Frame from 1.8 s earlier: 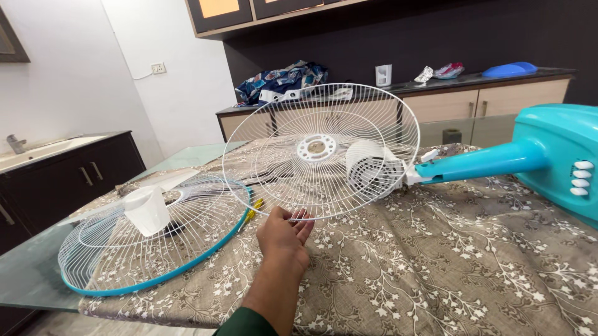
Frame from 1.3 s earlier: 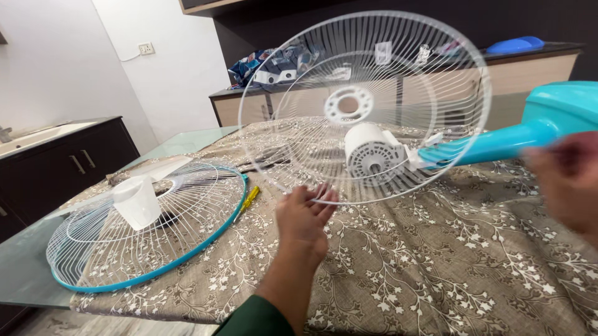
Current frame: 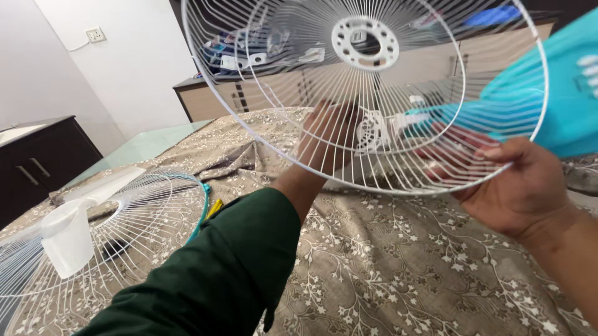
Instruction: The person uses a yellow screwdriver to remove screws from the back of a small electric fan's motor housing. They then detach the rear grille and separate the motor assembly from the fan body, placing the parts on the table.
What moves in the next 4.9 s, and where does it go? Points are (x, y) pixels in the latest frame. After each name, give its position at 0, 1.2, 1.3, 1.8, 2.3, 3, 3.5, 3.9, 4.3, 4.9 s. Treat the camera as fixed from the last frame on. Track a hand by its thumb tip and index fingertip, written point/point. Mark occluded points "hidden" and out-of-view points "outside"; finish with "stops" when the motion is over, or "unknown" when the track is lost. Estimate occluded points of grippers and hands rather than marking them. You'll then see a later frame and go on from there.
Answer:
white wire rear fan grille: (364, 45) (327, 92) (326, 95) (325, 104) (336, 60) (236, 143) (250, 150) stops
turquoise fan body with white motor: (472, 117) (441, 108) (441, 108) (441, 108) (441, 108) (425, 111) (466, 138) (497, 164) (499, 169) (497, 173)
left hand: (350, 127)/(360, 112) (231, 143)/(260, 134) (204, 148)/(247, 137) (212, 135)/(245, 125) (215, 118)/(246, 109) (203, 158)/(191, 178) (252, 173)/(263, 184) (308, 185)/(315, 197) (315, 192)/(316, 206) (315, 199)/(314, 193)
right hand: (485, 147)/(438, 132) (411, 110)/(390, 134) (401, 107)/(387, 132) (388, 142)/(370, 160) (428, 134)/(413, 151) (446, 89)/(441, 113) (485, 116)/(459, 124) (505, 141)/(472, 140) (542, 134)/(488, 140) (513, 137)/(488, 143)

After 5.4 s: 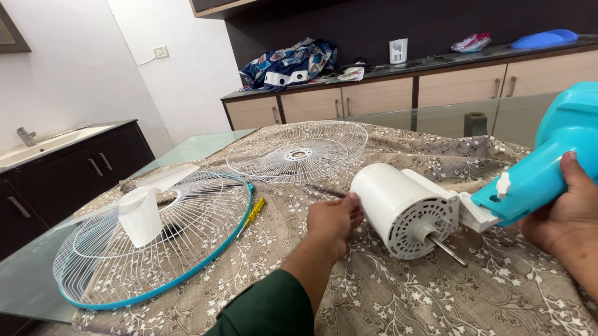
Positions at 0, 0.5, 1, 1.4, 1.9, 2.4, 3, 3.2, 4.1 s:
turquoise fan body with white motor: (533, 181) (529, 179) (518, 175) (516, 177) (522, 182) (527, 176) (531, 169) (530, 168) (527, 176)
left hand: (353, 197)/(354, 204) (341, 189)/(354, 210) (345, 180)/(347, 189) (347, 184)/(347, 178) (352, 188)/(347, 179) (370, 178)/(349, 175) (350, 176)/(351, 183) (352, 182)/(351, 182) (407, 202)/(417, 223)
right hand: (575, 154)/(539, 163) (460, 227)/(443, 260) (417, 212)/(425, 232) (414, 212)/(419, 230) (412, 220)/(421, 252) (471, 196)/(485, 184) (479, 186)/(503, 189) (478, 183)/(502, 189) (512, 167)/(509, 172)

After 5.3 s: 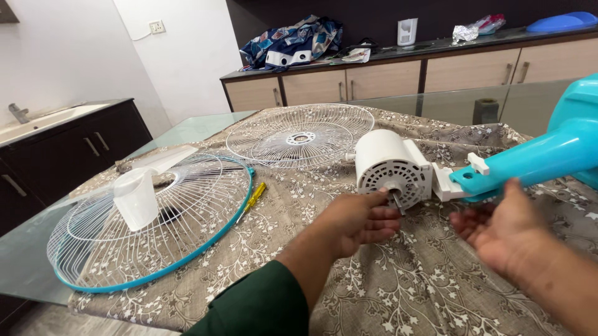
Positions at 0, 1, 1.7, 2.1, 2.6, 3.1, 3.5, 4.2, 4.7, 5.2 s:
turquoise fan body with white motor: (519, 165) (512, 167) (525, 164) (542, 161) (546, 161) (556, 165) (555, 166) (549, 166) (558, 167) (551, 168)
left hand: (379, 191)/(384, 205) (278, 156)/(283, 162) (320, 136)/(298, 132) (509, 173)/(469, 157) (490, 169)/(500, 152) (494, 160)/(496, 148) (494, 166)/(494, 142) (499, 154)/(456, 162) (501, 168)/(471, 165) (495, 161)/(493, 146)
right hand: (507, 177)/(476, 195) (401, 210)/(403, 231) (460, 210)/(458, 213) outside/(564, 177) outside/(575, 151) outside/(589, 151) outside/(588, 149) outside/(588, 151) outside/(594, 154) outside/(595, 153)

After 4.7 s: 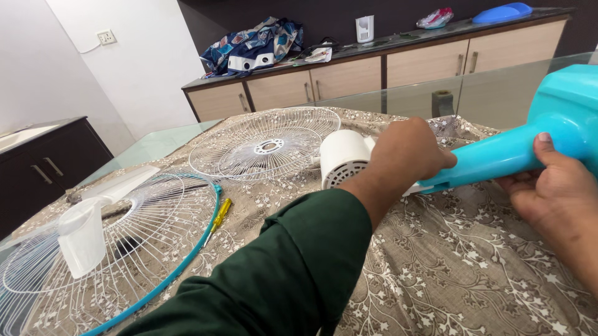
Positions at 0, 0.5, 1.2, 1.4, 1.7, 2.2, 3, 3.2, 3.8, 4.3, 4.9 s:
white wire rear fan grille: (269, 146) (269, 146) (269, 146) (269, 146) (269, 146) (269, 146) (269, 109) (275, 91) (265, 87) (270, 68) (294, 88)
turquoise fan body with white motor: (495, 157) (489, 158) (491, 158) (487, 157) (492, 156) (471, 160) (470, 165) (470, 165) (462, 155) (445, 116) (436, 108)
left hand: (445, 162)/(419, 161) (439, 157)/(436, 142) (451, 161)/(424, 159) (449, 171)/(425, 146) (445, 168)/(423, 139) (295, 173)/(290, 174) (252, 156)/(260, 158) (246, 154)/(257, 155) (212, 166)/(223, 167) (224, 141)/(234, 144) (257, 133)/(272, 140)
right hand: (544, 136)/(527, 139) (545, 136)/(528, 138) (549, 137)/(527, 139) (546, 137)/(526, 139) (546, 137)/(525, 141) (467, 158)/(446, 176) (382, 229)/(391, 232) (379, 226)/(387, 226) (361, 166)/(366, 178) (366, 92)/(370, 99) (371, 84)/(380, 98)

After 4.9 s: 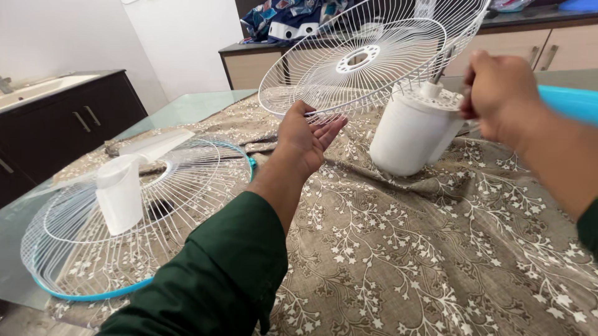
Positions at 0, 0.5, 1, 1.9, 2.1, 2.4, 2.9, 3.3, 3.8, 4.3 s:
white wire rear fan grille: (359, 59) (363, 37) (371, 16) outside (363, 3) outside (456, 69) (433, 73) (425, 80) (424, 88)
turquoise fan body with white motor: (547, 103) (555, 108) (584, 107) outside outside outside outside outside outside (575, 110)
left hand: (310, 106)/(323, 117) (315, 85)/(318, 92) (316, 68)/(321, 76) (294, 44)/(310, 51) (303, 57)/(311, 66) (315, 38)/(329, 58) (327, 46)/(338, 75) (305, 59)/(315, 94) (300, 87)/(329, 100) (287, 65)/(324, 84)
right hand: (460, 64)/(466, 82) (426, 157)/(444, 99) (432, 164)/(445, 99) (435, 173)/(441, 109) (443, 160)/(453, 106) (528, 95)/(508, 80) outside outside/(584, 63) outside/(588, 90) outside/(557, 96)

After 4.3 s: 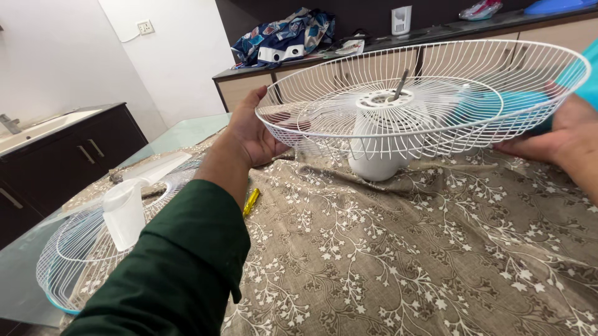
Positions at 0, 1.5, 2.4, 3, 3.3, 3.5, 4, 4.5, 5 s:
white wire rear fan grille: (387, 98) (383, 98) (411, 186) (307, 93) (303, 132) (301, 140) stops
turquoise fan body with white motor: (505, 108) (499, 115) (515, 157) (528, 156) (510, 151) (504, 156) (487, 157) (474, 147) (463, 140)
left hand: (264, 87)/(299, 101) (272, 115)/(292, 118) (271, 203)/(280, 172) (254, 149)/(263, 151) (266, 151)/(265, 156) (276, 153)/(261, 174) (394, 190)/(383, 152) (378, 197)/(368, 159) (380, 185)/(355, 161)
right hand: (538, 85)/(507, 95) (546, 94)/(520, 117) (574, 134)/(539, 141) (491, 147)/(459, 168) (487, 142)/(454, 167) (472, 148)/(455, 168) (472, 152)/(463, 153) (455, 148)/(446, 149) (442, 148)/(431, 147)

